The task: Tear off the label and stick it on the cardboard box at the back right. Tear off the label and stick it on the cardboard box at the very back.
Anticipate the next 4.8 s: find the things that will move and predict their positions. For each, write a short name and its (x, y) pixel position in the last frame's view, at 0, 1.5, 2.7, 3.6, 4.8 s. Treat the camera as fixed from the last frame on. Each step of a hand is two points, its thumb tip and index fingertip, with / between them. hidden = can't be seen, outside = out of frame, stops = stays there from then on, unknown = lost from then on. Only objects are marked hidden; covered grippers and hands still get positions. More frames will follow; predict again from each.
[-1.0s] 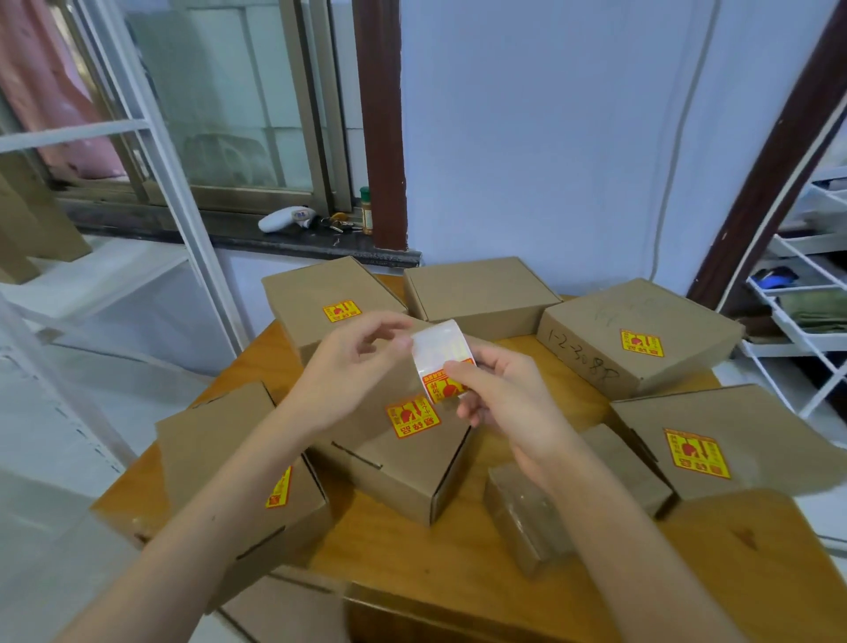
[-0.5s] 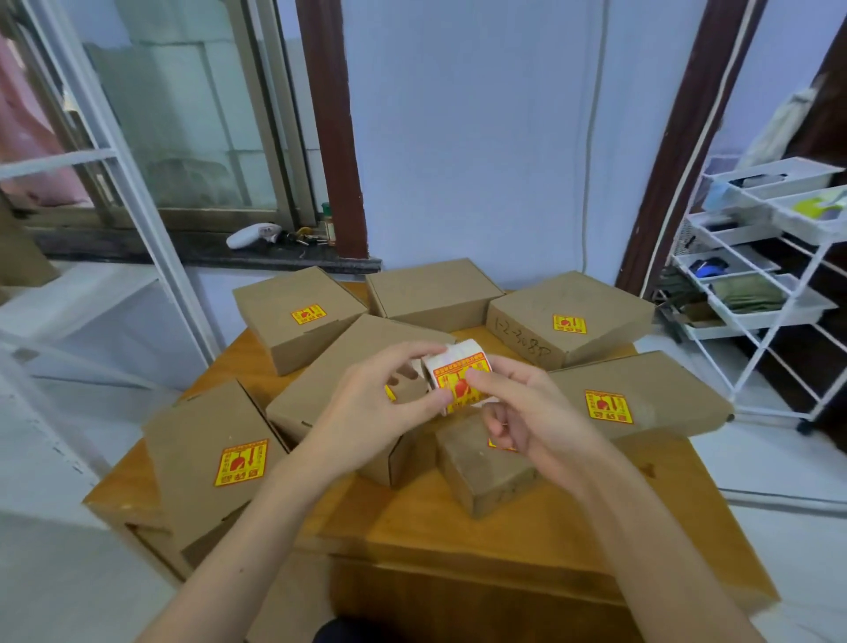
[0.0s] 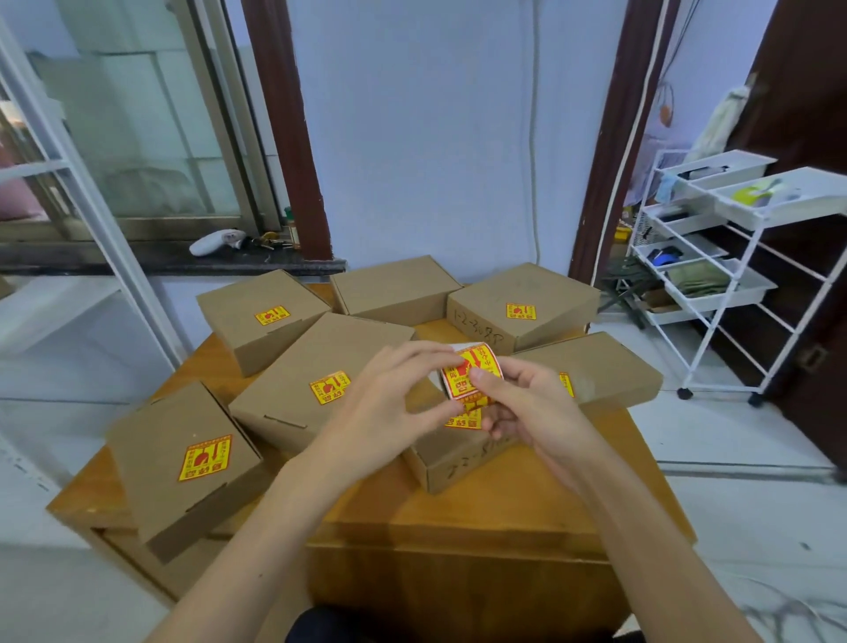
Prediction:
white backing strip of labels: (466, 374) (476, 373) (472, 370) (429, 325) (429, 311)
yellow and red fragile label: (472, 370) (482, 376) (453, 339) (389, 280) (380, 292)
left hand: (460, 402)/(462, 361) (472, 416)/(471, 384) (425, 352)/(432, 350) (376, 290)/(379, 287) (388, 305)/(395, 300)
right hand: (467, 372)/(454, 369) (485, 390)/(473, 379) (477, 380)/(469, 361) (435, 323)/(428, 314) (437, 315)/(428, 309)

